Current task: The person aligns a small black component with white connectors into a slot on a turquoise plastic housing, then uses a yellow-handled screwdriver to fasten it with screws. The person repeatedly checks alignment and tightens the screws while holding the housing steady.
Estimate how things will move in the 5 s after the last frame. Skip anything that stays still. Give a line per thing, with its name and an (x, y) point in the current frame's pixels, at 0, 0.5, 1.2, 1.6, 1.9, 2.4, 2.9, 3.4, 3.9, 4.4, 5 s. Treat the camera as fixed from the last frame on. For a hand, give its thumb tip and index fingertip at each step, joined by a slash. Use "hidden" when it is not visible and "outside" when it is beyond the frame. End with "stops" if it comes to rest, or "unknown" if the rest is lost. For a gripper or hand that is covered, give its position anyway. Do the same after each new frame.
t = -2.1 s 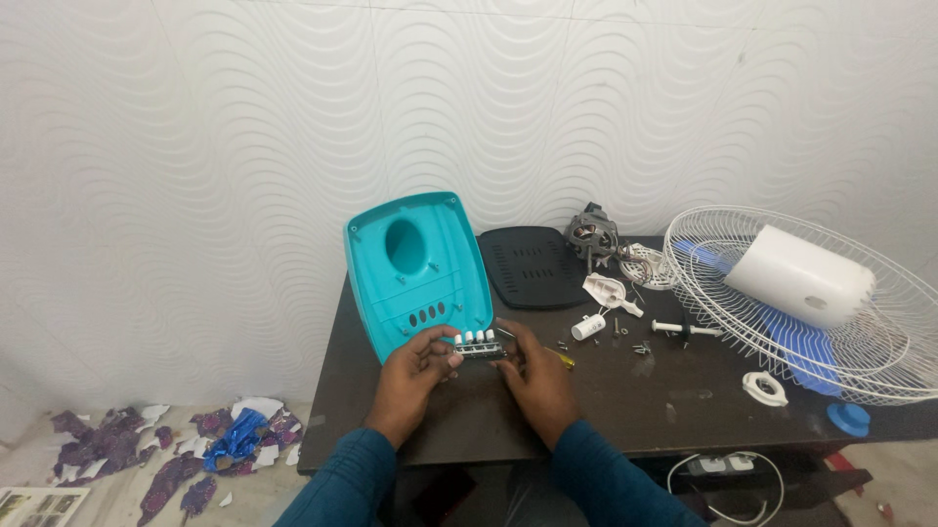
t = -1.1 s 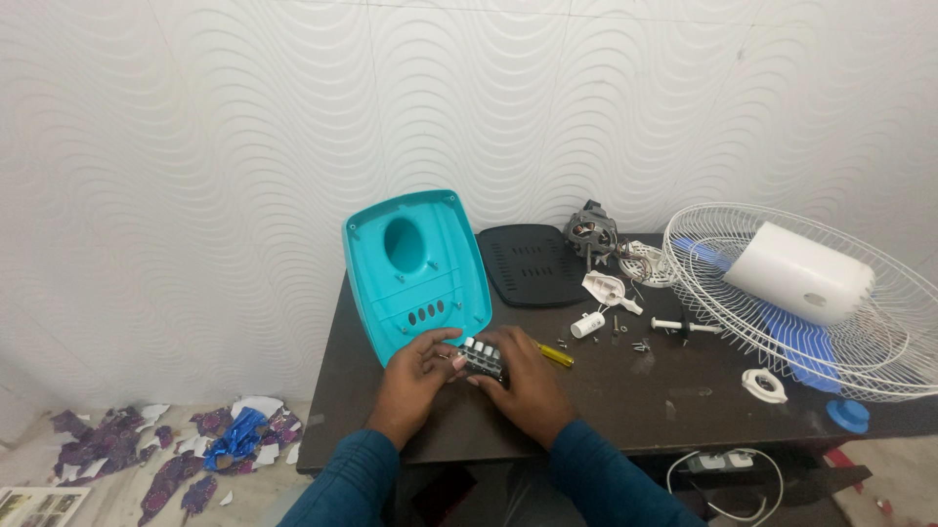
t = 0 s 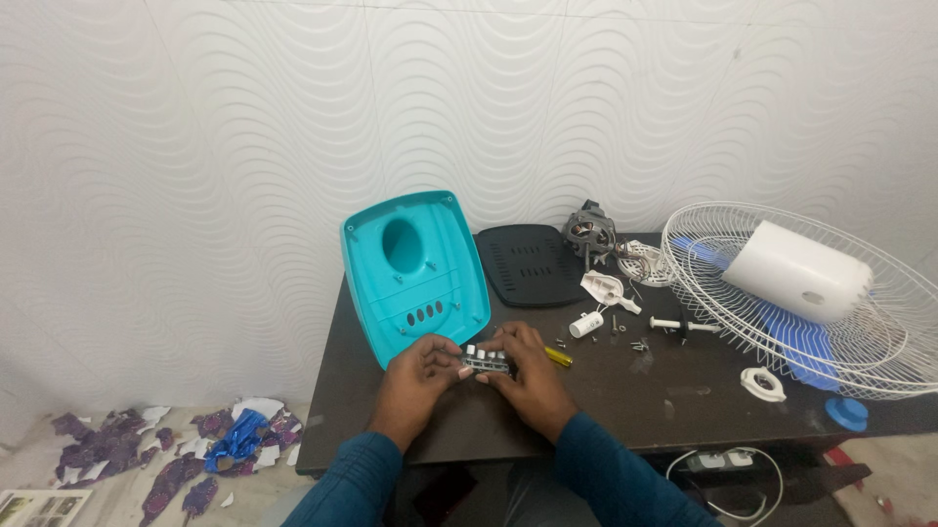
black switch block with white buttons: (484, 362) (482, 362) (469, 348) (468, 350) (467, 353) (464, 356) (459, 361) (459, 361) (469, 350) (472, 351) (466, 357)
left hand: (468, 369)/(460, 358) (462, 373)/(455, 361) (444, 346)/(443, 332) (442, 343)/(444, 332) (442, 341)/(452, 332) (440, 343)/(444, 336) (436, 341)/(429, 343) (432, 342)/(423, 340) (443, 345)/(440, 331) (441, 350)/(446, 329) (432, 347)/(437, 325)
right hand: (479, 377)/(480, 352) (478, 381)/(479, 350) (483, 368)/(483, 334) (482, 377)/(481, 340) (485, 376)/(483, 348) (484, 379)/(482, 351) (475, 388)/(474, 355) (478, 389)/(476, 347) (487, 369)/(485, 335) (484, 378)/(483, 332) (482, 382)/(484, 343)

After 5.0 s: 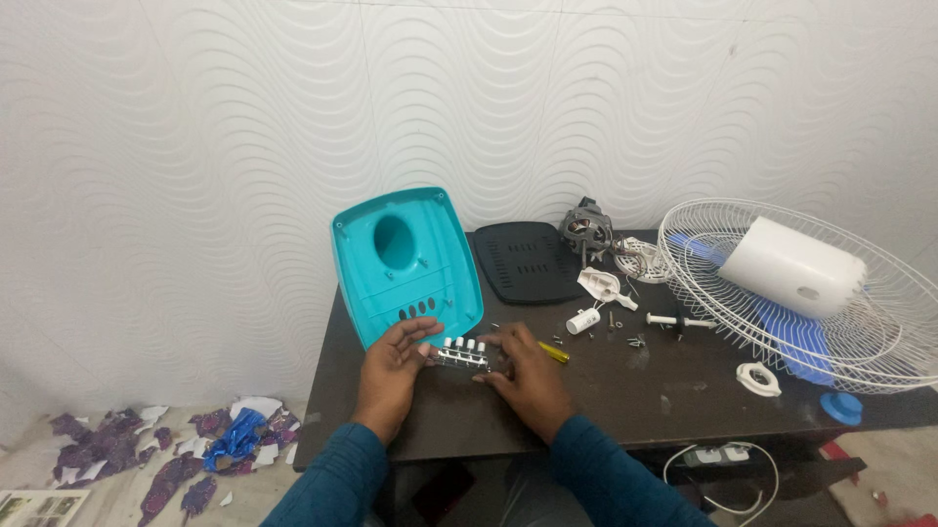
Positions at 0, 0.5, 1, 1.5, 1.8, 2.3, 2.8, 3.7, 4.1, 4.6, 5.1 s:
left hand: (429, 345)/(434, 323) (431, 345)/(439, 325) (447, 349)/(442, 326) (457, 364)/(454, 330) (456, 366)/(452, 336) (459, 367)/(454, 341) (440, 343)/(442, 325) (430, 338)/(446, 337) (432, 339)/(447, 337) (439, 343)/(453, 342) (439, 344)/(455, 334)

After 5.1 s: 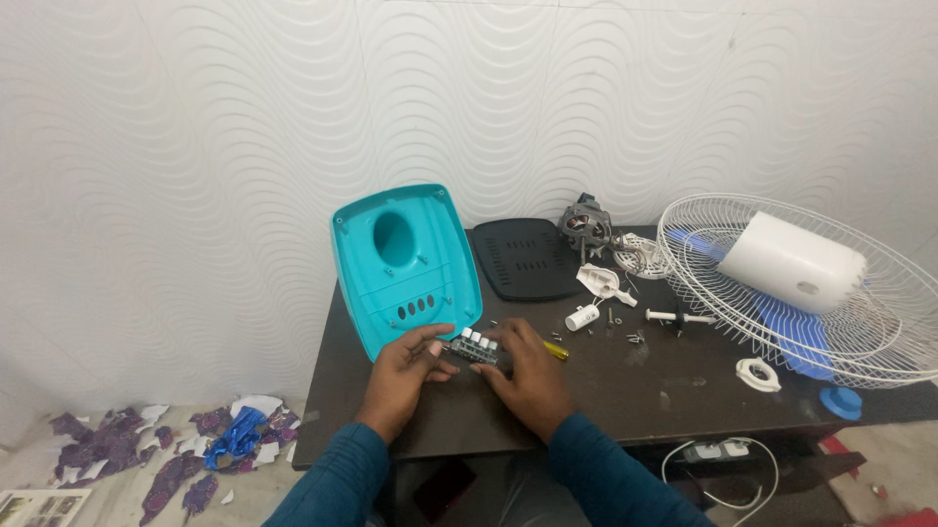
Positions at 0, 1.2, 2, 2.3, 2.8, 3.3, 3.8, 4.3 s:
left hand: (438, 341)/(454, 331) (453, 358)/(459, 334) (465, 373)/(472, 335) (462, 372)/(469, 334) (465, 370)/(472, 339) (459, 363)/(467, 335) (458, 365)/(455, 358) (456, 361)/(458, 354)

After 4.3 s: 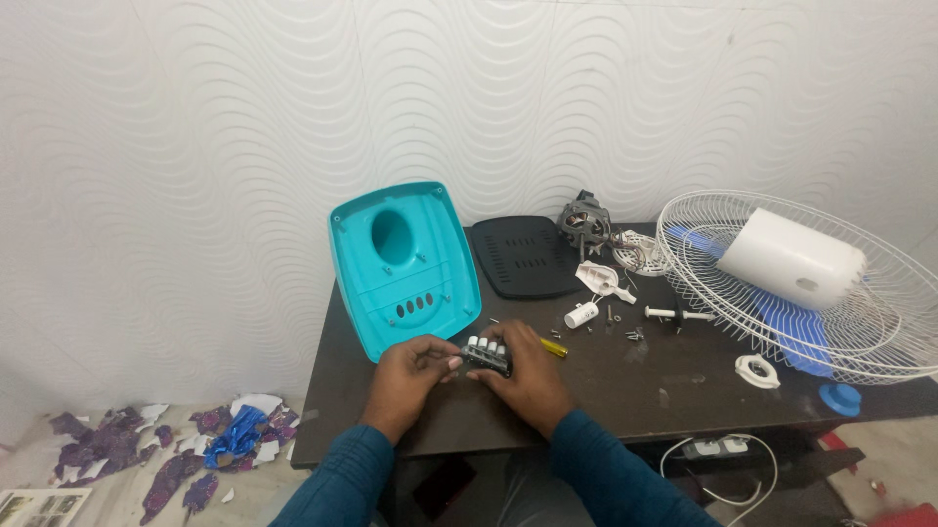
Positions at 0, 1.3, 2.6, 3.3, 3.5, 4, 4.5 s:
black switch block with white buttons: (487, 354) (466, 350) (477, 338) (475, 350) (472, 351) (474, 342) (470, 351)
left hand: (456, 360)/(458, 353) (429, 333)/(442, 336) (440, 340)/(450, 338) (441, 348)/(440, 334) (442, 346)/(443, 334) (446, 345)/(456, 334) (440, 341)/(451, 339)
right hand: (470, 374)/(488, 339) (466, 388)/(472, 331) (492, 361)/(489, 322) (472, 372)/(479, 334) (473, 365)/(482, 345) (488, 351)/(488, 330) (468, 373)/(484, 329)

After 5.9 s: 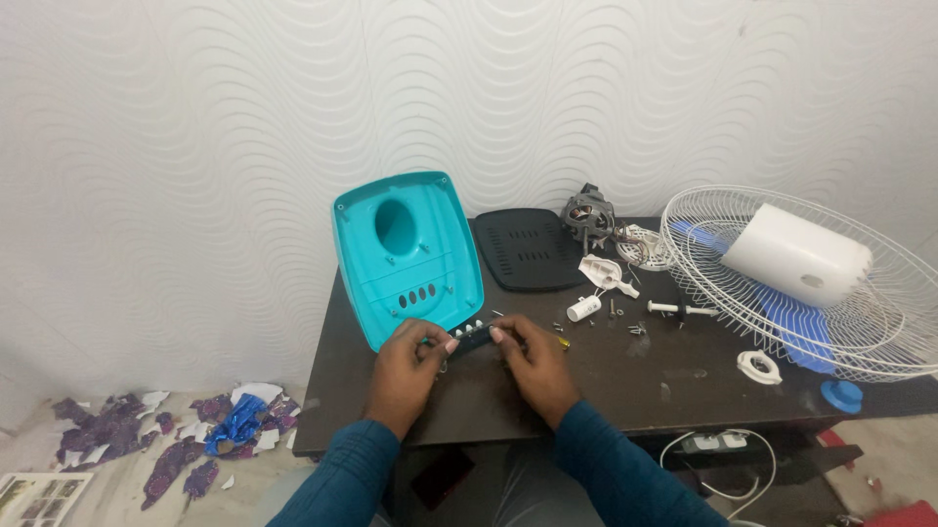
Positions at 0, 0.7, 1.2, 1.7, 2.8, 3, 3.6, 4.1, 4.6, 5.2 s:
black switch block with white buttons: (469, 335) (466, 335) (471, 335) (473, 335) (436, 328) (433, 330) (441, 330) (438, 326) (426, 322) (427, 320)
turquoise plastic housing: (407, 259) (407, 259) (404, 262) (413, 278) (418, 284) (421, 284) (428, 285) (424, 284) stops
left hand: (452, 344)/(445, 346) (446, 338)/(436, 316) (392, 316)/(340, 283) (387, 341)/(374, 312) (400, 341)/(393, 316) (395, 349)/(393, 317) (410, 350)/(397, 313) (416, 343)/(397, 316) (407, 334)/(388, 311) (414, 342)/(388, 307)
right hand: (496, 334)/(493, 328) (498, 341)/(494, 339) (506, 332)/(500, 330) (508, 332)/(500, 328) (473, 325)/(468, 325) (466, 323)/(460, 327) (473, 323)/(468, 321) (469, 329)/(477, 317) (441, 353)/(439, 311) (441, 355)/(438, 312)

